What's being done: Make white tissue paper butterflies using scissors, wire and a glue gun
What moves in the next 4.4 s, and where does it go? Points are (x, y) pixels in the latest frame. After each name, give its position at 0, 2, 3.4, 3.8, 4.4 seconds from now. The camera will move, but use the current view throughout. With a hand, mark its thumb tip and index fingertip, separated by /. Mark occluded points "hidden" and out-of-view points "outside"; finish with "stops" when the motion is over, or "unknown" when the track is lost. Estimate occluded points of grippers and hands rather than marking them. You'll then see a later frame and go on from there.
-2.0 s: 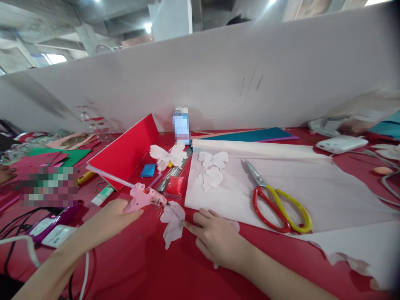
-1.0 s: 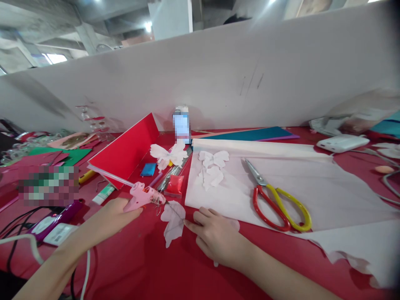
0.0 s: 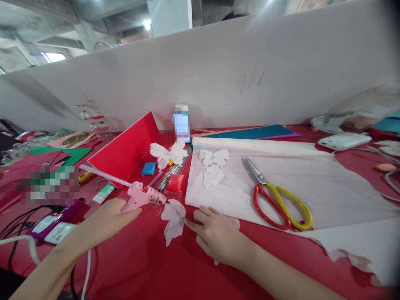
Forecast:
pink hot glue gun: (142, 197) hidden hidden hidden (147, 203)

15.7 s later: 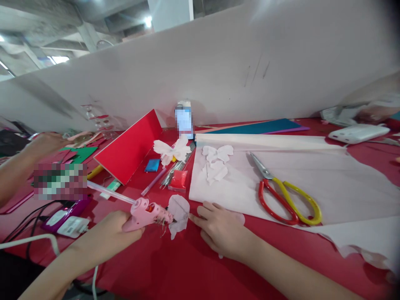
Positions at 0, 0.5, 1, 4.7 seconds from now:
pink hot glue gun: hidden hidden (146, 212) (139, 217)

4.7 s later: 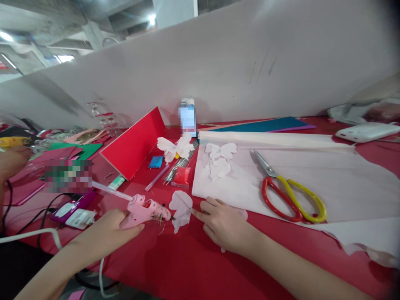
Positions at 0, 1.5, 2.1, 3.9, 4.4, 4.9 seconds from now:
pink hot glue gun: (143, 211) (142, 211) (139, 207) (152, 207) (149, 207) (147, 207)
left hand: (142, 222)/(130, 231) (137, 222)/(126, 229) (139, 219)/(122, 225) (150, 217)/(137, 222) unknown

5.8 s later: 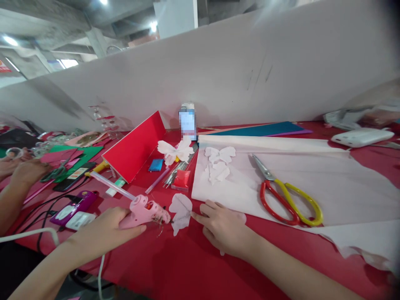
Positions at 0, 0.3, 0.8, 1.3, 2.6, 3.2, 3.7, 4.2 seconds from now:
pink hot glue gun: (144, 211) (145, 211) (150, 212) hidden (131, 176) stops
white tissue paper butterfly wing: (242, 218) (242, 218) (242, 218) (242, 218) (242, 218) (225, 236) (203, 260) (171, 212)
left hand: (144, 222)/(127, 227) (146, 222)/(129, 229) (149, 225)/(135, 233) unknown
right hand: (206, 225)/(190, 214) (206, 225)/(190, 215) (205, 225)/(190, 214) (204, 225)/(190, 214) (207, 222)/(190, 215) (209, 222)/(191, 217) (212, 221)/(192, 216) (214, 221)/(191, 215)

